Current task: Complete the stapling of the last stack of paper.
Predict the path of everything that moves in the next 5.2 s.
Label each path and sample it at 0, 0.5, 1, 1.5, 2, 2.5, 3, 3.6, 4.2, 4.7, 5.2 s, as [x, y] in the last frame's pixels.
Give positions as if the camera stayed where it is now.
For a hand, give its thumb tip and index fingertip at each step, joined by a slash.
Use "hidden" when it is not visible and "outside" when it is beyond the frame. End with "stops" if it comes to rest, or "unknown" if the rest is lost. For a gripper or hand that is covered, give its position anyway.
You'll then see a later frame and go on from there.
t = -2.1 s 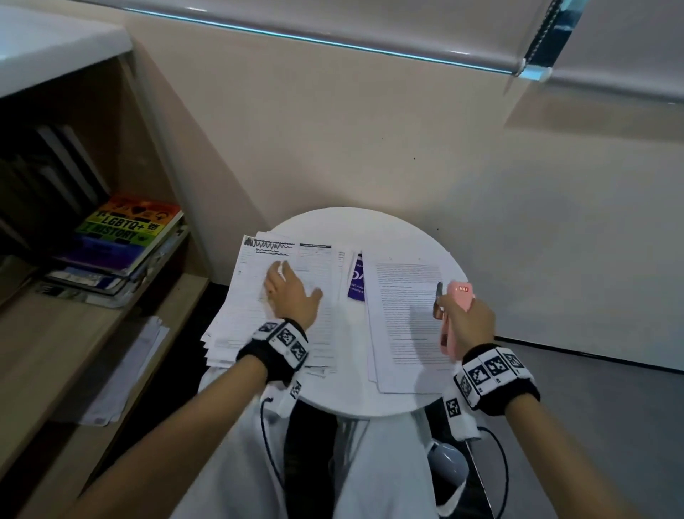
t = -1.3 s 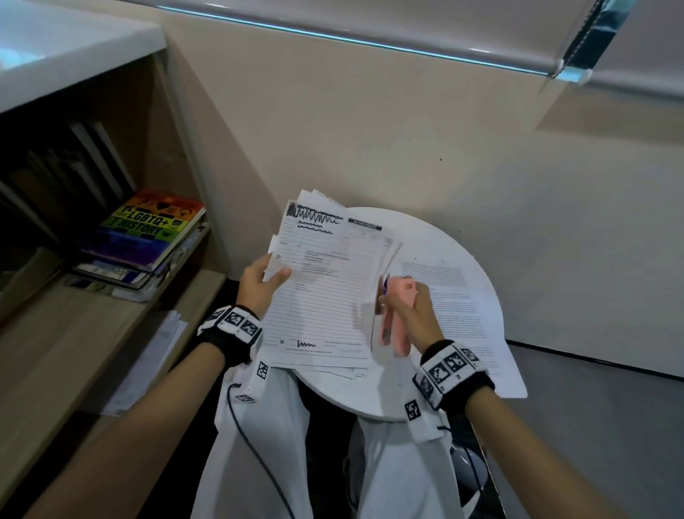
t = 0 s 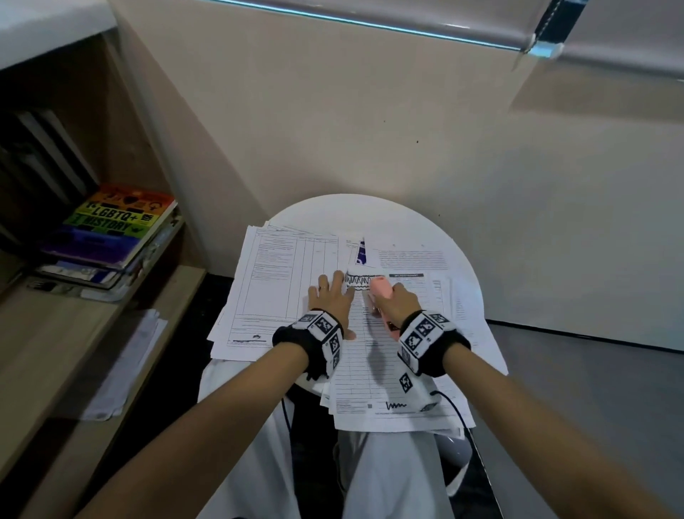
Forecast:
pink stapler: [383, 297] [377, 290] [377, 285] [388, 259] [433, 301] [436, 296] [436, 279] [469, 256] [508, 317] [624, 447] outside
left hand: [353, 335]/[348, 288] [350, 340]/[357, 277] [351, 341]/[355, 278] [350, 340]/[357, 279] [392, 339]/[401, 290] [391, 343]/[416, 294] [391, 345]/[416, 296] [407, 321]/[407, 305] [486, 327]/[486, 331] [529, 381]/[541, 398] [457, 453]/[439, 455]
right hand: [374, 296]/[387, 295] [371, 289]/[387, 279] [372, 291]/[386, 281] [380, 259]/[398, 256] [426, 296]/[445, 298] [428, 296]/[448, 293] [430, 281]/[446, 277] [462, 260]/[477, 258] [503, 323]/[516, 321] [610, 450]/[626, 449] outside

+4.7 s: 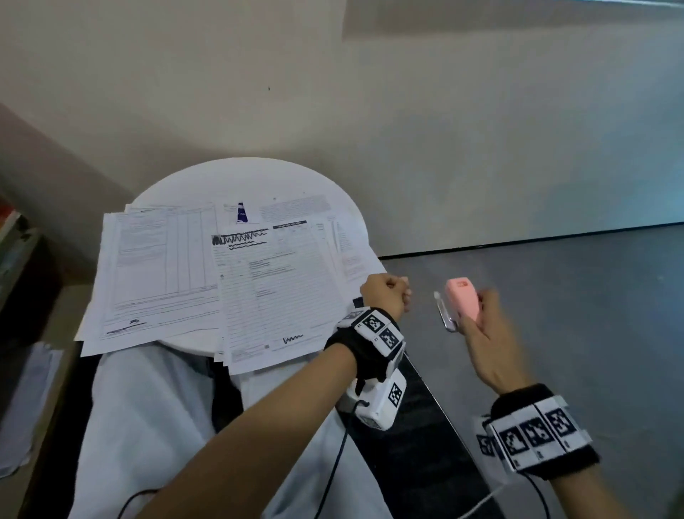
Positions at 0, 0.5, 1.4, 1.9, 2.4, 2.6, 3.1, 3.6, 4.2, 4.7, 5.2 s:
pink stapler: [463, 304] [519, 388] [475, 300] [316, 244] [330, 238] [329, 241] [338, 244] [344, 244] [343, 245] [344, 245] [337, 247]
paper stack with scribbled letterhead: [278, 291] [278, 291] [278, 291] [274, 292] [285, 290] [290, 288] [295, 291] [298, 290] [296, 289] [292, 287] [278, 284]
left hand: [400, 281]/[408, 290] [378, 368]/[365, 376] [386, 282]/[381, 293] [245, 285]/[206, 270] [240, 271]/[224, 259] [250, 264]/[239, 252] [256, 246]/[243, 241] [255, 244]/[246, 237] [254, 240]/[257, 240] [261, 232]/[247, 243] [240, 231]/[218, 224]
right hand: [455, 309]/[465, 304] [515, 393]/[516, 381] [436, 309]/[457, 321] [301, 266]/[315, 260] [318, 260]/[329, 256] [319, 262]/[330, 258] [328, 266]/[332, 262] [330, 264]/[340, 260] [329, 264]/[337, 260] [329, 266]/[336, 263] [315, 264]/[325, 262]

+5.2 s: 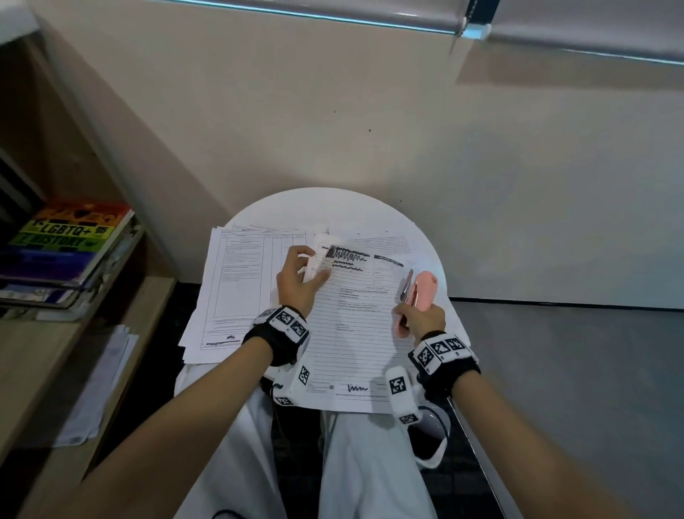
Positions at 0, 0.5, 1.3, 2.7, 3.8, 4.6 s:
pink stapler: [420, 297] [425, 269] [411, 237] [365, 90] [412, 229] [374, 97]
paper stack with scribbled letterhead: [355, 323] [352, 294] [339, 250] [325, 234] [345, 234] [332, 228]
left hand: [333, 269]/[314, 259] [323, 274]/[316, 256] [317, 243]/[306, 217] [286, 181]/[289, 190] [310, 189]/[284, 167] [291, 176]/[286, 188]
right hand: [395, 311]/[405, 309] [398, 284]/[405, 280] [371, 261]/[391, 233] [342, 48]/[341, 62] [394, 224]/[401, 203] [353, 69]/[355, 79]

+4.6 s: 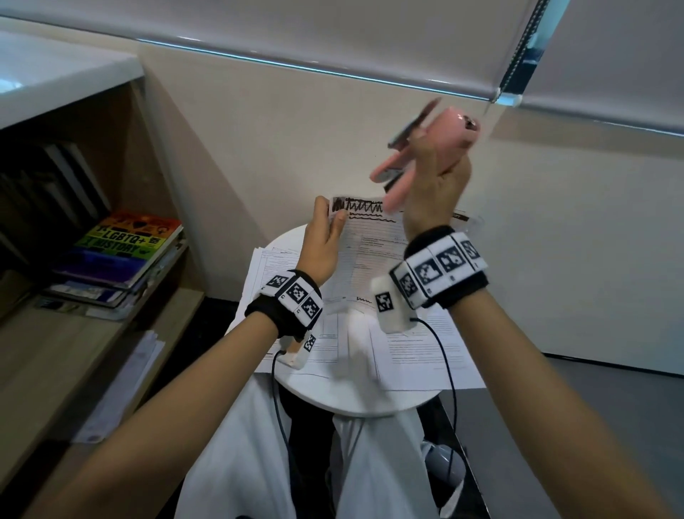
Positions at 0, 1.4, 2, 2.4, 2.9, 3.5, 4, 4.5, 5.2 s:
pink stapler: [430, 153] [392, 148] [471, 331] [460, 338] [407, 343] [410, 345] [431, 311] [319, 304] [308, 291]
paper stack with scribbled letterhead: [376, 257] [392, 273] [412, 317] stops
paper stack with printed table form: [267, 284] [267, 284] [267, 284] [267, 284] [299, 301] [294, 281] [337, 344] [321, 347] [316, 345]
left hand: [343, 209]/[337, 218] [336, 244]/[322, 239] [386, 316]/[379, 299] [405, 325]/[372, 293] [273, 301]/[241, 292] [260, 278]/[253, 278] [292, 330]/[291, 296] [294, 347]/[290, 321] [287, 337]/[289, 291]
right hand: [417, 131]/[414, 137] [368, 119]/[373, 132] [460, 316]/[458, 321] [449, 322]/[450, 332] [396, 328]/[397, 338] [397, 329]/[396, 337] [419, 299]/[424, 298] [310, 307]/[320, 298] [302, 287]/[317, 274]

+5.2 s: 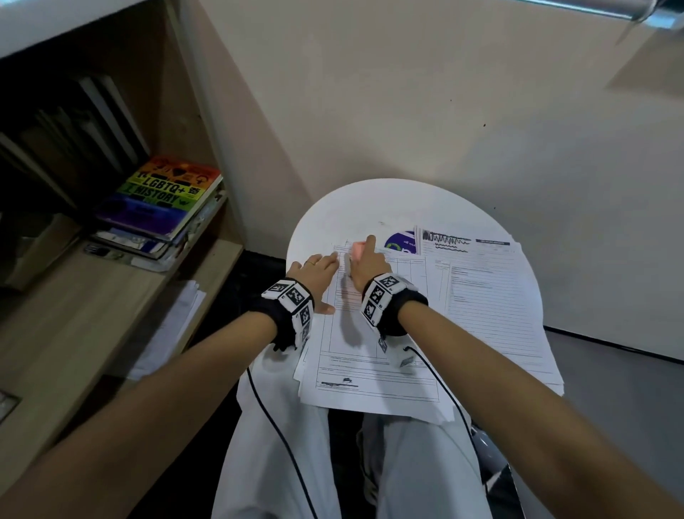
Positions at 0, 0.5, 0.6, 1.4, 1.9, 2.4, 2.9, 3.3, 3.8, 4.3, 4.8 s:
pink stapler: [357, 261] [353, 243] [356, 231] [393, 256] [404, 268] [406, 237] [434, 259] [478, 278] outside outside outside
paper stack with printed table form: [372, 332] [373, 330] [372, 331] [341, 321] [347, 320] [345, 320] [341, 312] stops
left hand: [333, 310]/[336, 259] [333, 312]/[336, 264] [333, 312]/[337, 264] [355, 308]/[341, 267] [355, 317]/[382, 271] [346, 327]/[384, 270] [416, 262]/[415, 266] [457, 279]/[456, 284] [580, 428]/[571, 424] [502, 453]/[498, 447] [491, 455]/[489, 451]
right hand: [351, 256]/[368, 242] [347, 241]/[361, 228] [348, 226]/[364, 220] [384, 250]/[402, 242] [397, 267]/[414, 257] [398, 236]/[416, 228] [446, 243]/[442, 242] [470, 276]/[483, 261] outside outside outside

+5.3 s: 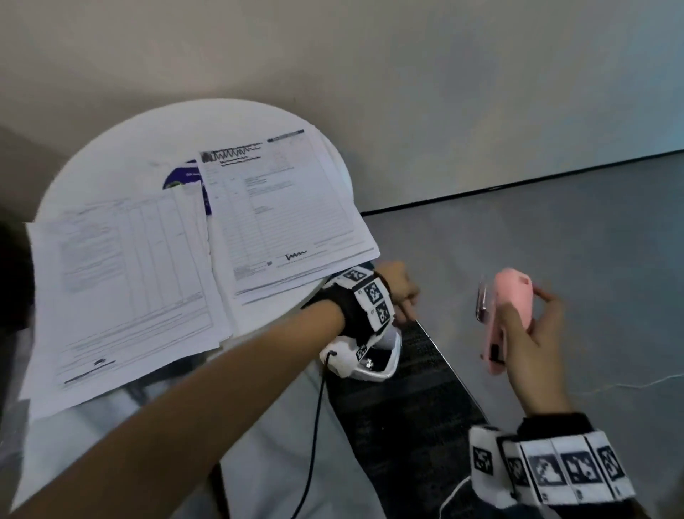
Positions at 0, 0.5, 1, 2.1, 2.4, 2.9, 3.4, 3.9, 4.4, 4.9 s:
pink stapler: [509, 316] [259, 201] [193, 239] [186, 248] [186, 247] [135, 195] [48, 121] [102, 129] [46, 105] [49, 103]
paper stack with printed table form: [126, 294] [150, 279] [143, 270] [156, 270] [153, 268] [82, 244] [6, 168] [34, 174] outside outside
left hand: [413, 294]/[411, 305] [116, 268]/[31, 261] [40, 266]/[20, 236] [68, 255]/[66, 248] [77, 244]/[71, 237] outside outside outside outside outside
right hand: [502, 299]/[528, 288] [240, 205]/[266, 191] [178, 254]/[199, 236] [178, 263]/[192, 239] [177, 262]/[191, 239] [118, 200]/[115, 181] [32, 137]/[19, 110] [77, 137]/[71, 127] [35, 119]/outside [30, 109]/outside

